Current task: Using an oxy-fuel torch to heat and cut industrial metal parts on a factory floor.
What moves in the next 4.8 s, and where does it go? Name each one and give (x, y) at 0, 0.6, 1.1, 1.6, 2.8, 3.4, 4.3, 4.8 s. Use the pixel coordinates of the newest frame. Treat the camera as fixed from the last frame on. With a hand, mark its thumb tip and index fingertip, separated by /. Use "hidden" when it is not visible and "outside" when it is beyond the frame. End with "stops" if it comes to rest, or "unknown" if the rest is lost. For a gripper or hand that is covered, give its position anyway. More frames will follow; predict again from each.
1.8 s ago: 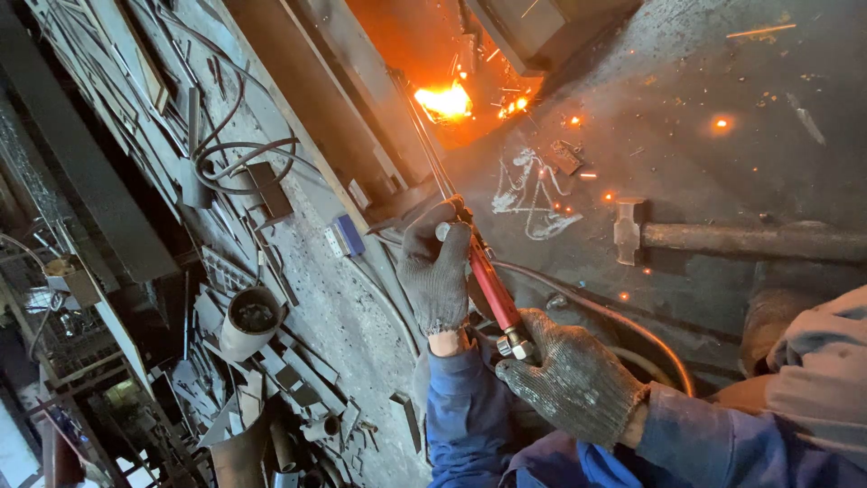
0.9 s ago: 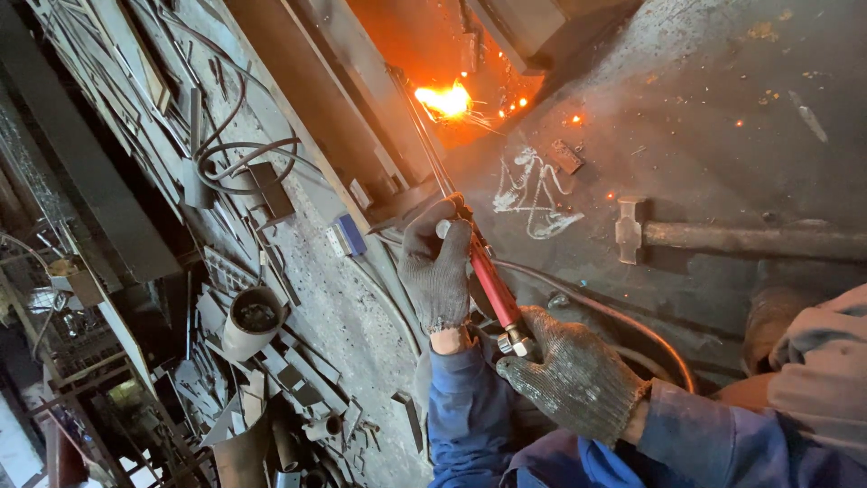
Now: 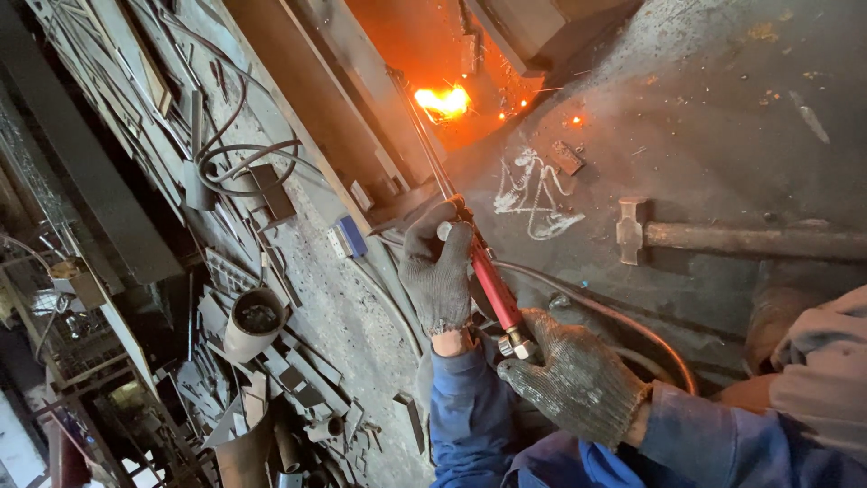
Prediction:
oxy-fuel cutting torch with red handle: (473, 240) (473, 242) (473, 241) (478, 241) (392, 287) (318, 320) (506, 235) (515, 222)
left hand: (461, 230)/(450, 213) (460, 231)/(450, 214) (460, 228)/(450, 210) (465, 229)/(457, 210) (402, 273)/(376, 249) (322, 313)/(303, 297) (503, 221)/(500, 200) (507, 215)/(510, 196)
right hand: (506, 370)/(507, 322) (506, 372)/(504, 324) (506, 367)/(504, 323) (503, 371)/(506, 324) (563, 336)/(540, 306) (606, 205)/(623, 182) (561, 326)/(572, 299) (594, 319)/(589, 285)

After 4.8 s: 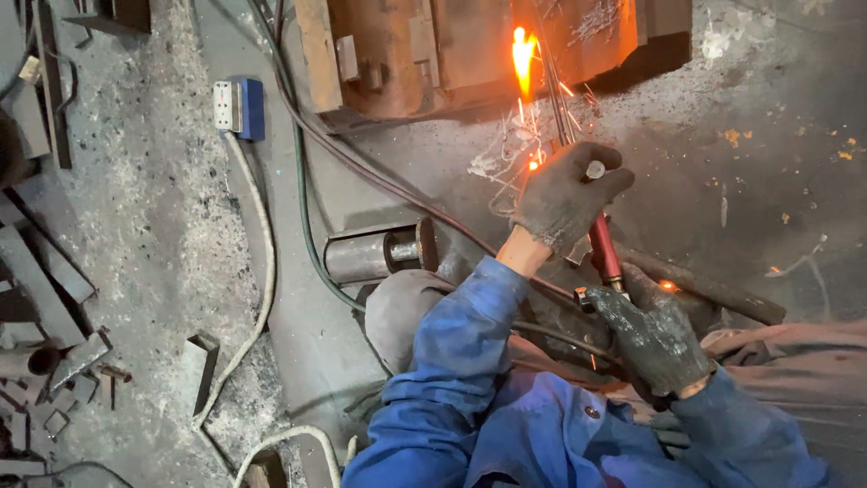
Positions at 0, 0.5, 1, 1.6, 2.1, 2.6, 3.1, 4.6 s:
oxy-fuel cutting torch with red handle: (588, 192) (586, 188) (593, 184) (499, 133) (494, 123) (509, 149) (529, 124) (548, 161)
long thin metal rod: hidden hidden hidden hidden hidden hidden (569, 0) (567, 194)
left hand: (629, 178)/(617, 166) (629, 173)/(617, 163) (634, 163)/(621, 129) (554, 132)/(529, 78) (554, 159)/(532, 127) (566, 174)/(543, 135) (570, 142)/(559, 84) (567, 161)/(569, 124)
right hand: (605, 301)/(598, 274) (603, 296)/(595, 278) (594, 305)/(592, 276) outside outside outside (597, 27)/(582, 34) (571, 207)/(575, 206)

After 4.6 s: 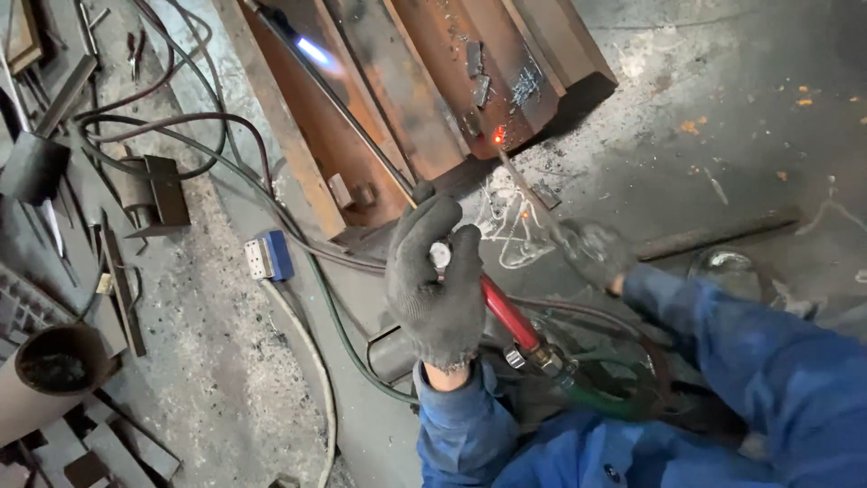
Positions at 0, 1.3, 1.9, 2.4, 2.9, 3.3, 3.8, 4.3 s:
oxy-fuel cutting torch with red handle: (444, 241) (535, 207) (535, 204) (542, 201) (538, 199) (543, 197) (539, 197) (545, 202)
long thin metal rod: (549, 220) (623, 196) stops
left hand: (465, 232)/(443, 211) (551, 203)/(544, 186) (548, 193)/(536, 174) (553, 191)/(536, 168) (548, 191)/(531, 166) (555, 190)/(538, 164) (551, 194)/(533, 165) (554, 192)/(537, 179)
right hand: (553, 231)/(559, 228) (579, 318)/(562, 300) (558, 315)/(558, 295) (563, 325)/(546, 308) (558, 311)/(563, 306) (563, 313)/(560, 303) (565, 322)/(547, 303) (561, 309)/(553, 299)

